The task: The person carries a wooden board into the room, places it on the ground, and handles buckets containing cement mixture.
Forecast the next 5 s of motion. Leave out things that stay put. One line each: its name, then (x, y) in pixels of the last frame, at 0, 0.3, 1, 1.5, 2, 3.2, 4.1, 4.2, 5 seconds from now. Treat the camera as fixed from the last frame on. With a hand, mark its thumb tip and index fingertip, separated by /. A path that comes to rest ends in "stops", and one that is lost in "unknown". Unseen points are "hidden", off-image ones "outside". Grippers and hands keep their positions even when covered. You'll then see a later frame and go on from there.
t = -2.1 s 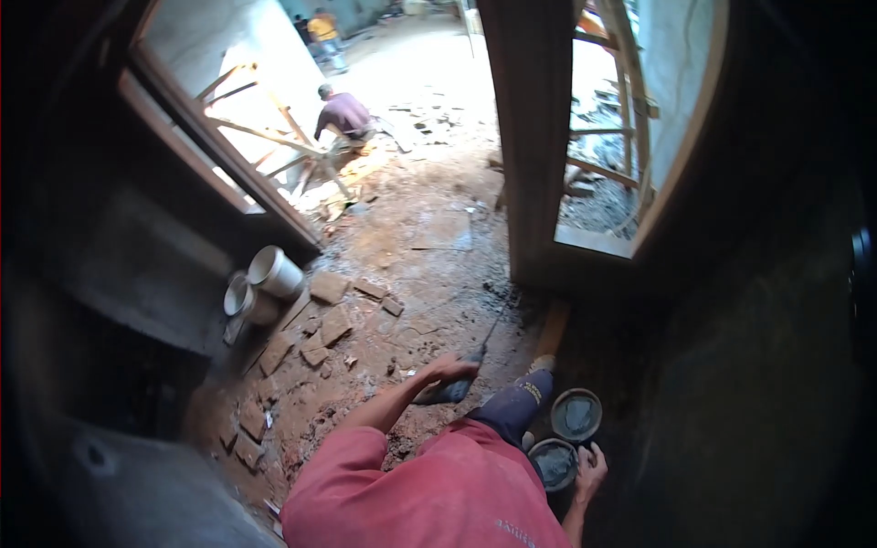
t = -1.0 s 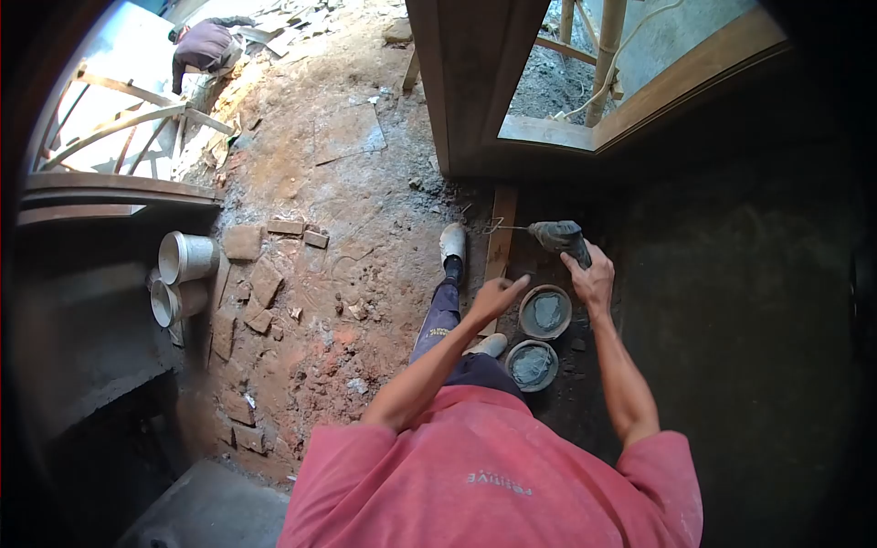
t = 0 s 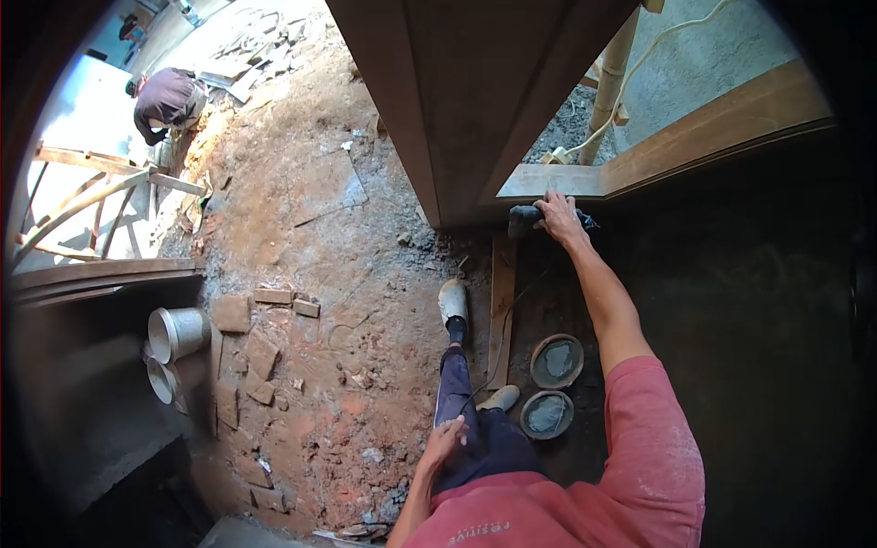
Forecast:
left hand: (461, 415)/(467, 425) (458, 413)/(464, 422) (491, 388)/(494, 382) (529, 305)/(542, 308) (398, 403)/(403, 404) (394, 465)/(389, 457) (353, 458)/(346, 448) (344, 462)/(337, 453) (379, 505)/(378, 502)
right hand: (538, 223)/(534, 204) (557, 203)/(547, 188) (551, 250)/(562, 237) (559, 360)/(556, 353) (574, 139)/(578, 157) (595, 458)/(593, 455) (573, 414)/(574, 409) (558, 394)/(559, 388) (472, 307)/(478, 302)

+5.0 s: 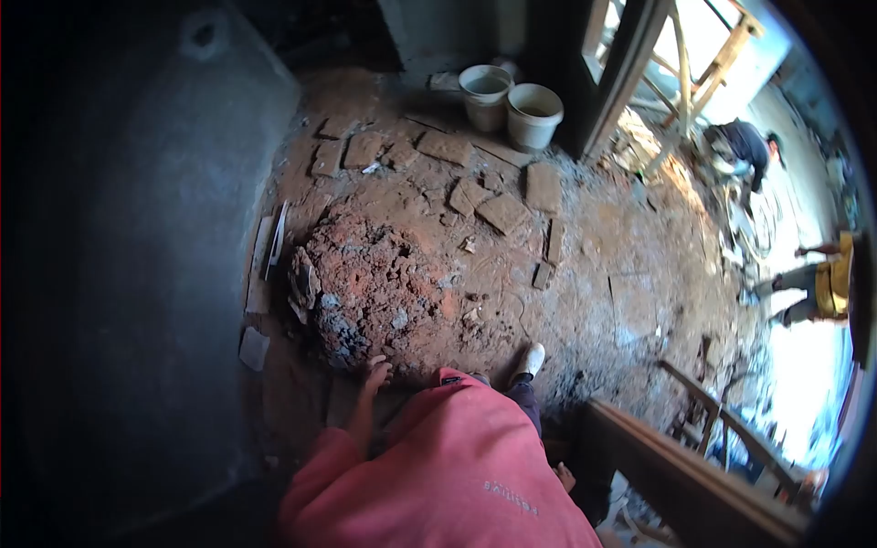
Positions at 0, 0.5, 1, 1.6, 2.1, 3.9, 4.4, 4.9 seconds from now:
orange bucket with wire handle: (504, 68) (504, 68) (504, 68) (504, 68) (504, 68) (516, 55) (526, 38) outside
left hand: (391, 361)/(386, 353) (451, 375)/(449, 371) (403, 286)/(406, 286) (381, 155)/(381, 160) (384, 61)/(383, 67) (523, 54)/(523, 57) (535, 36)/(537, 38) outside/(515, 1)
right hand: (561, 458)/(561, 461) (633, 310)/(635, 311) (573, 221)/(576, 224) (540, 173)/(545, 179) (472, 26)/(473, 31) (428, 60)/(425, 63) (472, 39)/(471, 45) outside

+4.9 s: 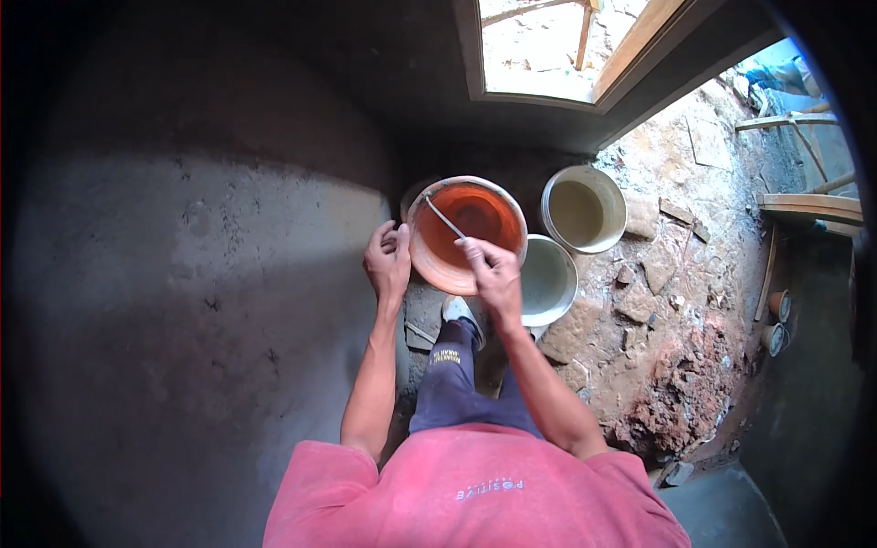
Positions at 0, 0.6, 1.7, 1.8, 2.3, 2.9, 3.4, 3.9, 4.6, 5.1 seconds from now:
orange bucket with wire handle: (467, 234) (533, 301) (528, 273) (529, 270) (537, 281) (547, 289) (643, 345) (676, 398) (669, 437) (680, 412)
left hand: (407, 228)/(402, 227) (489, 318)/(494, 325) (545, 300)/(541, 294) (545, 299)/(541, 293) (516, 285)/(510, 279) (404, 334)/(401, 333) (472, 314)/(470, 312) (620, 313)/(611, 303) (693, 237)/(685, 233) (794, 238)/(787, 231)
right hand: (470, 241)/(464, 239) (609, 281)/(589, 283) (572, 299)/(566, 300) (572, 298)/(566, 298) (561, 294)/(556, 295) (552, 294)/(551, 295) (671, 355)/(660, 367) (687, 397)/(678, 406) (685, 442)/(676, 443) (691, 433)/(679, 432)

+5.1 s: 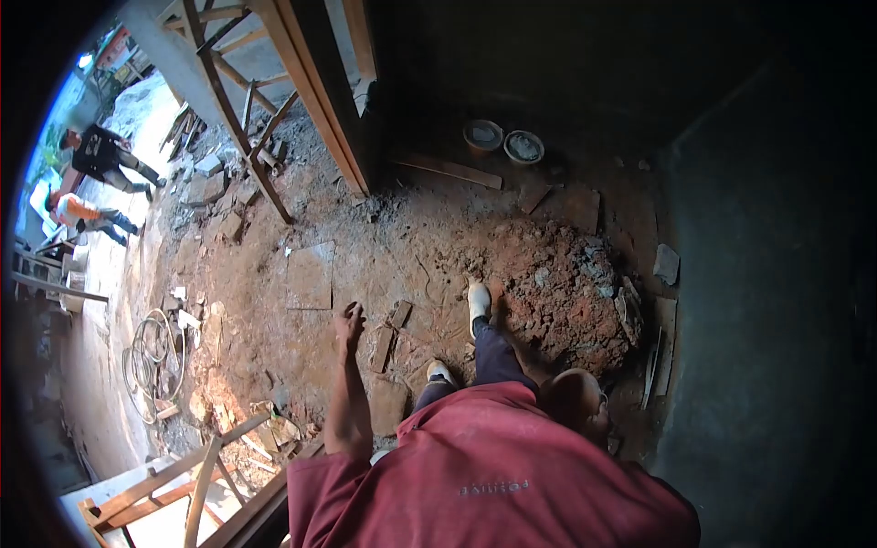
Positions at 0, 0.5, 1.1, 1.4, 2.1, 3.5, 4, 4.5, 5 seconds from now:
orange bucket with wire handle: (573, 399) (572, 297) (592, 218) (611, 222) (639, 200) (614, 141) (617, 144) (612, 140) (601, 126)
left hand: (361, 304)/(357, 301) (385, 321)/(383, 324) (420, 145)/(416, 150) (426, 115)/(423, 119) (466, 114)/(461, 121) (520, 136)/(518, 144) (524, 134)/(525, 138) stops
right hand: (597, 393)/(594, 400) (595, 282)/(593, 295) (617, 228)/(626, 218) (643, 227)/(655, 223) (672, 192)/(671, 207) (633, 136)/(639, 143) (634, 140)/(640, 146) (630, 135)/(636, 142) (620, 119)/(623, 127)

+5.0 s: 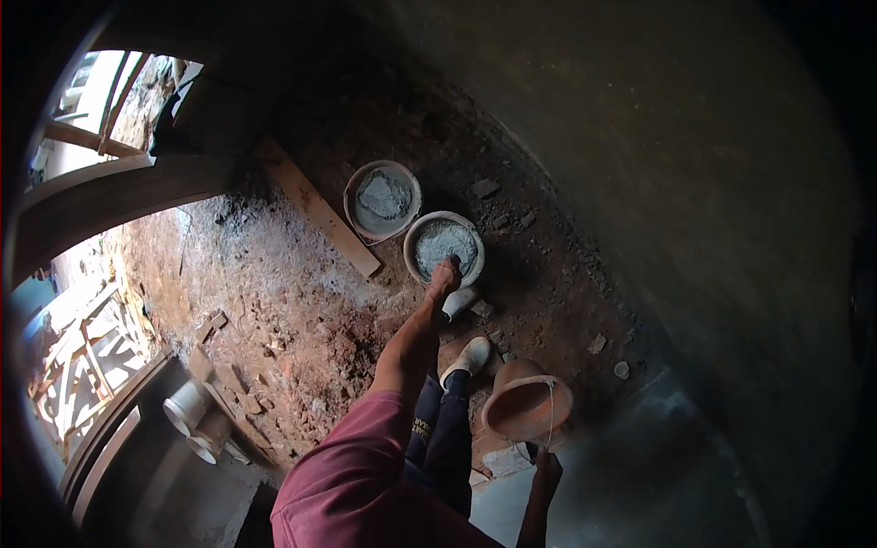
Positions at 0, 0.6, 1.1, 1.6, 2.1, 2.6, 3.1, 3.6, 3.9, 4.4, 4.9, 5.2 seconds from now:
orange bucket with wire handle: (526, 404) (535, 408) (544, 425) (533, 409) (497, 373) (458, 331) (450, 323) (451, 318) (452, 319) (454, 322) (513, 382) (560, 415)
small bucket of cement mixture: (444, 251) (444, 252) (459, 262) stops
left hand: (454, 261)/(458, 258) (453, 256)/(445, 260) (468, 264)/(460, 267) (467, 262)/(465, 261) (432, 319)/(430, 312) (414, 353)/(422, 357) (411, 345)/(419, 350) (413, 339)/(421, 346) (414, 339)/(421, 343) (417, 344)/(423, 352) (433, 385)/(434, 379) (393, 423)/(394, 414)
right hand: (545, 446)/(540, 448) (553, 455)/(548, 464) (555, 462)/(553, 468) (542, 446)/(541, 454) (498, 412)/(505, 421) (451, 363)/(464, 372) (440, 342)/(456, 352) (441, 335)/(456, 346) (442, 334)/(460, 344) (448, 342)/(466, 353) (523, 424)/(528, 430) (569, 442)/(566, 442)

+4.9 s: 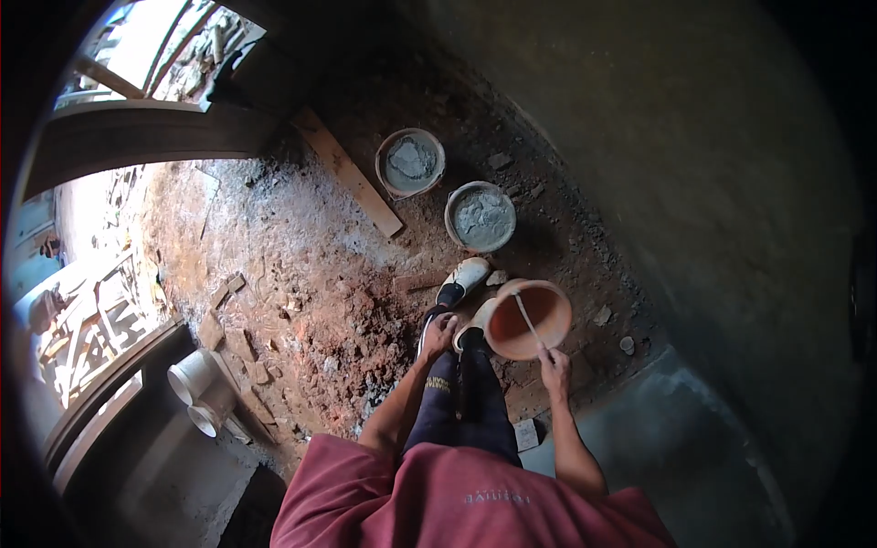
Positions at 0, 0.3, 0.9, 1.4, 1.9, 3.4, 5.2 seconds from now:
orange bucket with wire handle: (528, 319) (573, 366) (591, 387) (529, 307) (343, 245) (335, 242) (335, 242)
left hand: (454, 313)/(453, 312) (413, 348)/(415, 342) (377, 410)/(369, 401) (352, 368)/(354, 362) (403, 352)/(374, 331) outside outside
right hand: (541, 342)/(545, 354) (584, 374)/(580, 379) (613, 386)/(607, 391) (534, 300)/(540, 301) (342, 244)/(363, 252) unknown

